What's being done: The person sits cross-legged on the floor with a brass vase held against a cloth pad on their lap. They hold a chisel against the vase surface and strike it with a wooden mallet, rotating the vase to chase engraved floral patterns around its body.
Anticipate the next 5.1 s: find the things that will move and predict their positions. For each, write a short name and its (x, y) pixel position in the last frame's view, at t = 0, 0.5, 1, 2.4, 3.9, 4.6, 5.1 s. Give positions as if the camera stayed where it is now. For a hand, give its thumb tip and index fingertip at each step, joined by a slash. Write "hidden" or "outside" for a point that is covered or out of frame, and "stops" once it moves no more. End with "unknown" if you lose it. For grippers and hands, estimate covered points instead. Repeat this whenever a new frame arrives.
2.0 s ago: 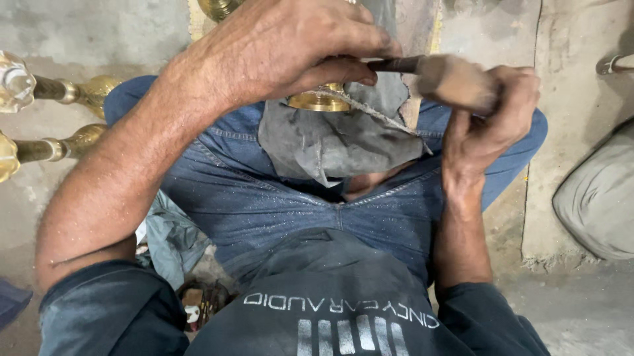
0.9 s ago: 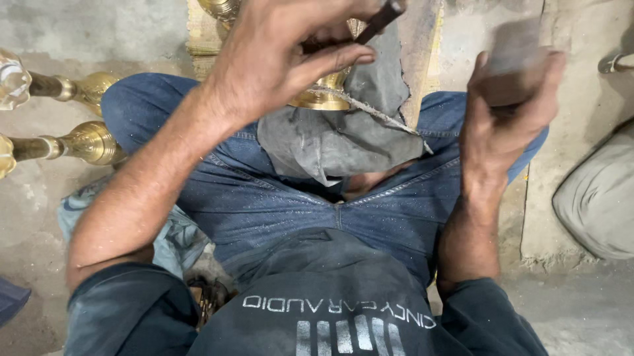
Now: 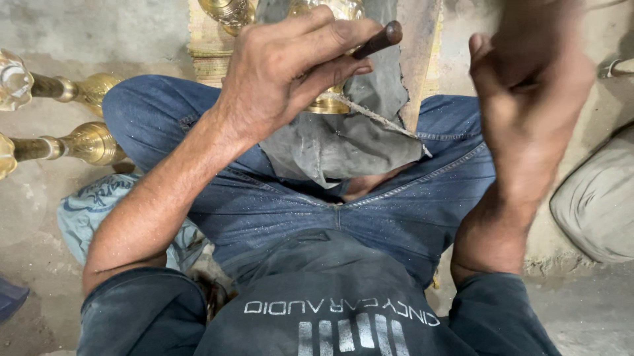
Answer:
dark metal chisel: (366, 47) (362, 50) (251, 46) (285, 40) (287, 30) (315, 40) (308, 33)
wooden mallet stick: (530, 35) (452, 47) outside outside outside outside outside
engraved brass vase: (325, 49) (325, 49) (330, 31) (325, 37) (325, 27) (335, 26) (335, 26)
left hand: (359, 72)/(366, 35) (354, 65)/(362, 27) (265, 49)/(252, 19) (296, 57)/(286, 30) (313, 49)/(295, 22) (331, 49)/(313, 46) (328, 45)/(305, 43)
right hand: (492, 67)/(525, 45) (465, 61)/(496, 48) (353, 44)/outside (347, 53)/(374, 5) (344, 49)/outside outside outside

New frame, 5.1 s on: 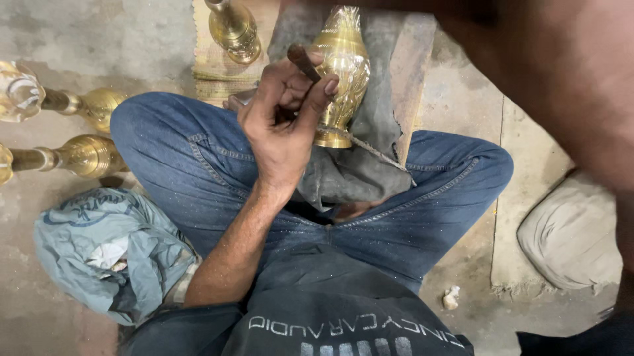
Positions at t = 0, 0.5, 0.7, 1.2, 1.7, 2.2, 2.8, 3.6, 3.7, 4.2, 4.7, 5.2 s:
dark metal chisel: (311, 71) (307, 81) (307, 80) (299, 78) hidden hidden hidden hidden hidden hidden hidden (244, 77)
wooden mallet stick: (426, 5) (377, 32) (379, 33) (361, 29) (362, 57) (345, 70) (351, 72) (341, 86) (340, 107) (329, 100) (359, 99) (364, 39)
engraved brass vase: (342, 67) (342, 67) (342, 67) (342, 67) (342, 67) (342, 67) (342, 67) (342, 67) (342, 67) (342, 67) (342, 67) (328, 72)
left hand: (328, 83)/(309, 79) (323, 87)/(300, 84) (322, 88)/(301, 88) (320, 92)/(302, 77) (316, 98)/(295, 84) (307, 107)/(288, 93) (306, 110)/(286, 107) (300, 119)/(281, 108) (299, 120)/(280, 109) (302, 130)/(286, 128) (300, 130)/(291, 123) (266, 81)/(245, 59)
right hand: (442, 21)/(464, 13) (453, 36)/(464, 22) (435, 35)/(455, 22) (450, 43)/(432, 52) (452, 53)/(449, 48) (434, 81)/(441, 58) (445, 71)/(436, 53) (447, 86)/(441, 63) (447, 88)/(443, 63) (451, 100)/(448, 70) (458, 103)/(458, 70) (344, 88)/(370, 24)

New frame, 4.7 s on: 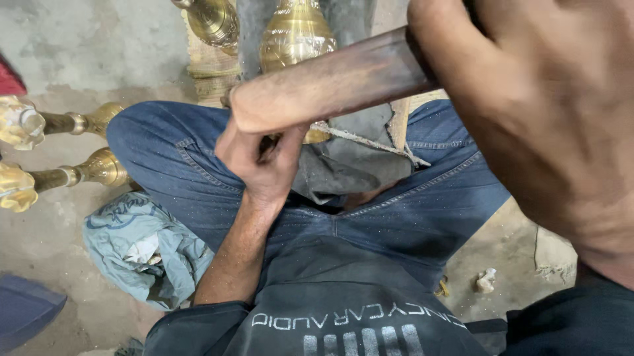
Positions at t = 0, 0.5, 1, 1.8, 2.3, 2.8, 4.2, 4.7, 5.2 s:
dark metal chisel: hidden (225, 73) (255, 35) (360, 56) (363, 51) (362, 56) (359, 68) (353, 71) (347, 81)
wooden mallet stick: (342, 79) (351, 8) (347, 9) (526, 44) (496, 65) (456, 49) (560, 53) (511, 61) (445, 66)
engraved brass vase: (298, 47) (302, 55) (302, 59) stops
left hand: (299, 118)/(285, 113) (248, 73)/(224, 54) (275, 38)/(261, 15) (350, 80)/(358, 41) (351, 77)/(361, 40) (353, 80)/(360, 42) (346, 93)/(354, 51) (341, 98)/(351, 56) (343, 103)/(354, 66)
right hand: (460, 67)/(450, 28) (335, 67)/outside (327, 54)/outside (475, 59)/(519, 33) (464, 66)/(493, 62) (474, 80)/(493, 68) (487, 57)/(506, 50) (474, 75)/(485, 56) (481, 63)/(504, 52)

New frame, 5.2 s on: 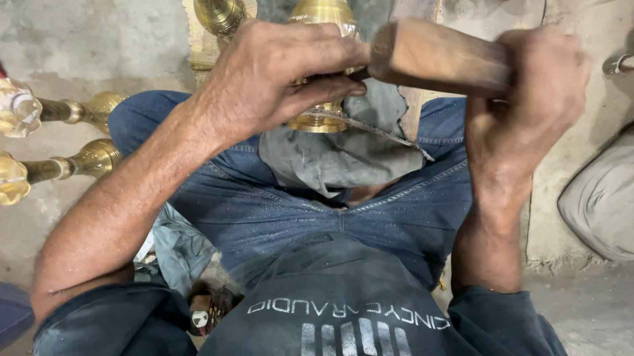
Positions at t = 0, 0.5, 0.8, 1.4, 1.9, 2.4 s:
dark metal chisel: (358, 74) (363, 81) (363, 84) (229, 0) outside (378, 44)
wooden mallet stick: (451, 61) (532, 90) (569, 66) (470, 82) (429, 86) (446, 74)
left hand: (352, 96)/(365, 58) (348, 101)/(360, 67) (350, 104)/(366, 68) (260, 21)/outside (359, 29)/outside (367, 68)/(384, 43)
right hand: (487, 60)/(510, 49) (497, 54)/(526, 42) (487, 85)/(498, 66) (458, 89)/(476, 91) (411, 112)/(431, 108) (421, 96)/(441, 96)

